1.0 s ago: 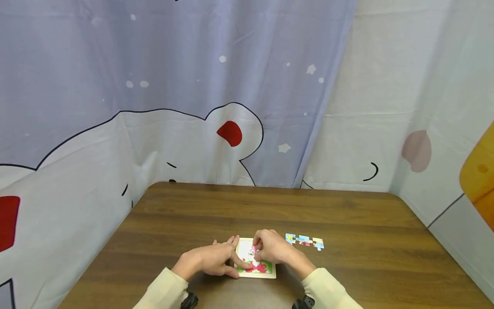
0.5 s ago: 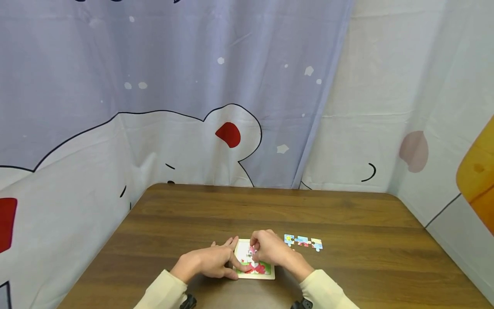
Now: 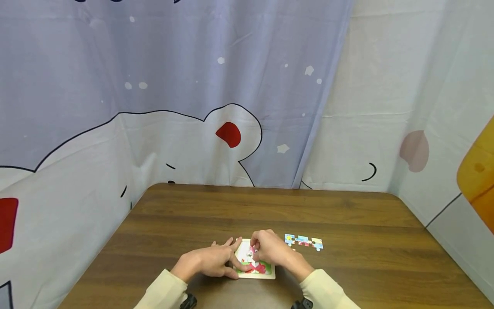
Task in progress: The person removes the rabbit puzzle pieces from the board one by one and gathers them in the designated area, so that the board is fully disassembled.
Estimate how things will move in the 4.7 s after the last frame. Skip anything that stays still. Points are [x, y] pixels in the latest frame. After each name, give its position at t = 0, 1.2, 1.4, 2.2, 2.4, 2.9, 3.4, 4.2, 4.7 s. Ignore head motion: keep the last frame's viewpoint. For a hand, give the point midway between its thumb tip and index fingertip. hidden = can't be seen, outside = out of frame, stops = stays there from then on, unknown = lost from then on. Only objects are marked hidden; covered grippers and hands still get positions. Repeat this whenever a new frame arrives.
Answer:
white and pink rabbit face puzzle piece: [254, 255] [303, 243] [306, 249] [305, 257] [305, 256] [305, 256] [305, 256] hidden hidden
right hand: [251, 252] [296, 234] [299, 240] [300, 251] [300, 252] [301, 255] [301, 255] [267, 253] [259, 258]

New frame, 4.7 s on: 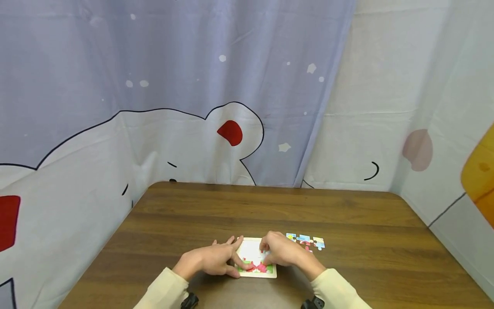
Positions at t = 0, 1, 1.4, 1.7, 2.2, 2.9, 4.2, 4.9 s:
pale blue and white edge puzzle piece: [265, 256] [265, 256] [264, 256] [265, 254] [282, 250] [318, 252] [321, 257] [320, 257]
right hand: [260, 257] [263, 253] [262, 254] [263, 253] [276, 245] [313, 249] [318, 255] [319, 255]

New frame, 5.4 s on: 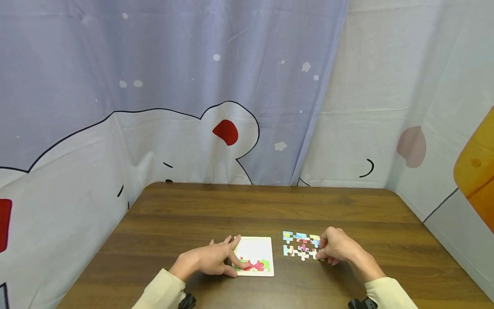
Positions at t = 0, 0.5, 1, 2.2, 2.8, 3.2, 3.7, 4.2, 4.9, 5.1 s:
green corner puzzle piece with red tab: [241, 267] [241, 267] [241, 267] [240, 265] [240, 262] [242, 259] [274, 254] [289, 267] stops
right hand: [315, 254] [299, 245] [252, 262] [242, 266] [242, 262] [244, 259] [269, 247] [287, 260] [287, 266] [287, 266]

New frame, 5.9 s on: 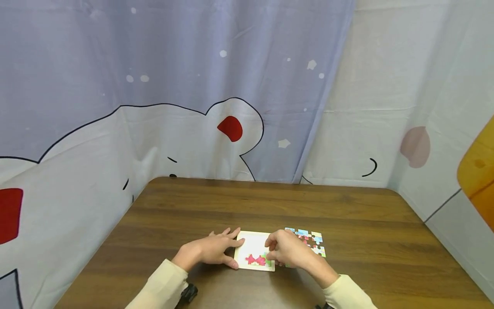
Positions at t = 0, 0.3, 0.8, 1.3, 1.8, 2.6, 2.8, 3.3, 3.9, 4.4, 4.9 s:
red rabbit dress puzzle piece: [255, 260] [255, 260] [251, 259] [251, 259] [252, 259] [252, 258] [253, 258] [254, 256] [278, 257] [302, 261] [309, 265]
right hand: [263, 252] [245, 259] [249, 260] [250, 258] [252, 260] [254, 258] [253, 256] [255, 254] [276, 253] [299, 257] [307, 260]

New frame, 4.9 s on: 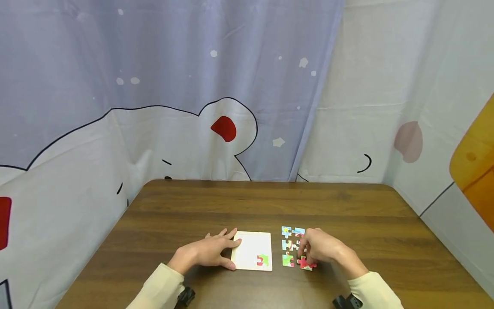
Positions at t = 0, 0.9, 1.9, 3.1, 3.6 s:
right hand: [304, 258] [300, 257] [263, 252] [259, 257] [259, 256]

